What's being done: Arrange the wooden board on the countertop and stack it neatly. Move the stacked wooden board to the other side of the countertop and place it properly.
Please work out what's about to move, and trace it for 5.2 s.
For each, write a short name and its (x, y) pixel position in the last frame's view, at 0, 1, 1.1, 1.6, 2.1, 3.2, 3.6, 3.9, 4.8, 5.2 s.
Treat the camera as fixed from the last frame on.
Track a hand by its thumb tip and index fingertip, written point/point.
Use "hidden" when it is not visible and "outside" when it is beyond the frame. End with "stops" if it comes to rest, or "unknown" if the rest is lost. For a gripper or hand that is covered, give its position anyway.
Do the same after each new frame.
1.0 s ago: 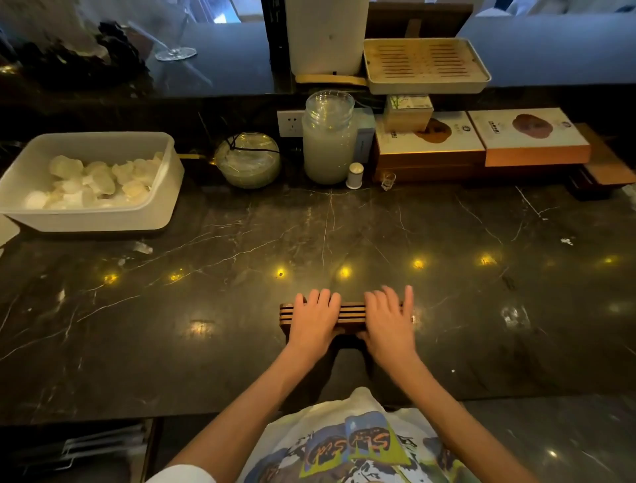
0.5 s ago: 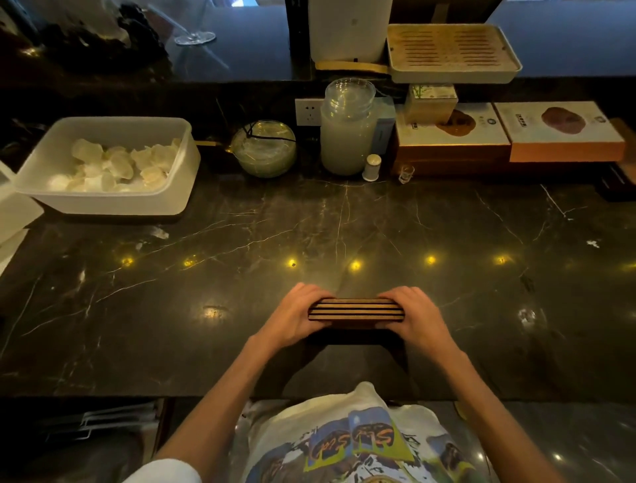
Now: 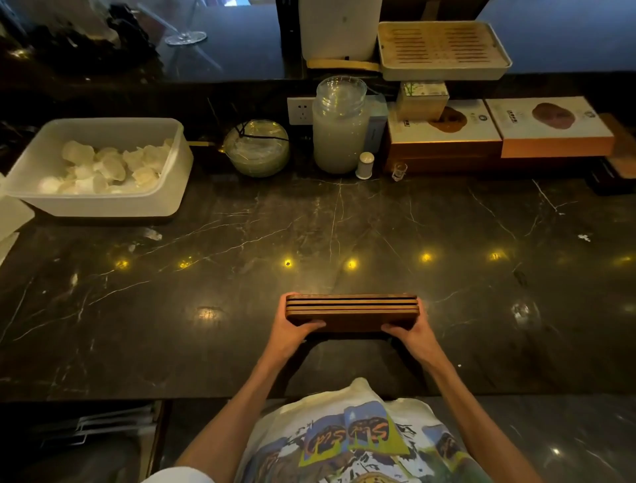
stack of rectangular wooden boards: (352, 311) (352, 299) (353, 299) (346, 287) (368, 311) (517, 452) outside outside outside outside
left hand: (322, 324)/(306, 299) (307, 285)/(309, 289) (304, 282)/(308, 287) (343, 283)/(318, 284) (369, 298)/(342, 272) (540, 426)/(507, 374) outside outside outside outside
right hand: (384, 329)/(396, 300) (390, 307)/(389, 294) (392, 305)/(391, 292) (373, 316)/(386, 291) (383, 275)/(375, 269) (562, 469)/(543, 434) outside outside outside outside

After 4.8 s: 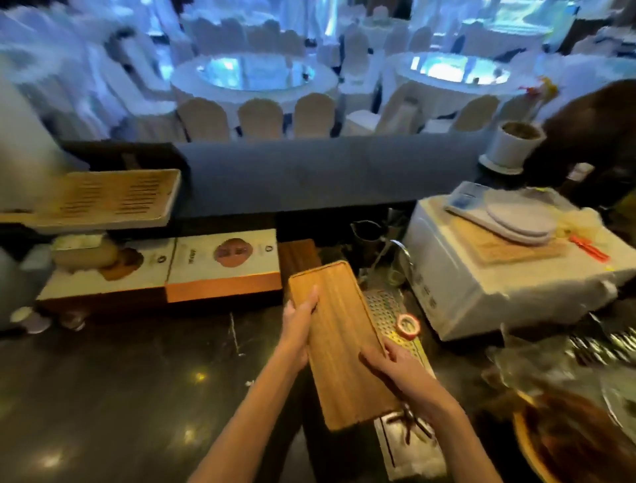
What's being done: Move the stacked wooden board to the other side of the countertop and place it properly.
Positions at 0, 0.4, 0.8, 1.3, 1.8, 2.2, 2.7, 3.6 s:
stack of rectangular wooden boards: (343, 342) (322, 276) (304, 266) (304, 263) stops
left hand: (319, 290)/(310, 292) (317, 275)/(305, 273) (305, 297)/(284, 293) (300, 284)/(311, 288) (300, 278)/(308, 279) (300, 278)/(308, 280) (292, 280)/(298, 285) (293, 277)/(295, 283)
right hand: (363, 346)/(367, 333) (329, 277)/(331, 275) (310, 268)/(316, 263) (309, 264)/(314, 257) (311, 262)/(314, 259) (311, 259)/(315, 258) (312, 277)/(312, 277) (309, 274)/(310, 275)

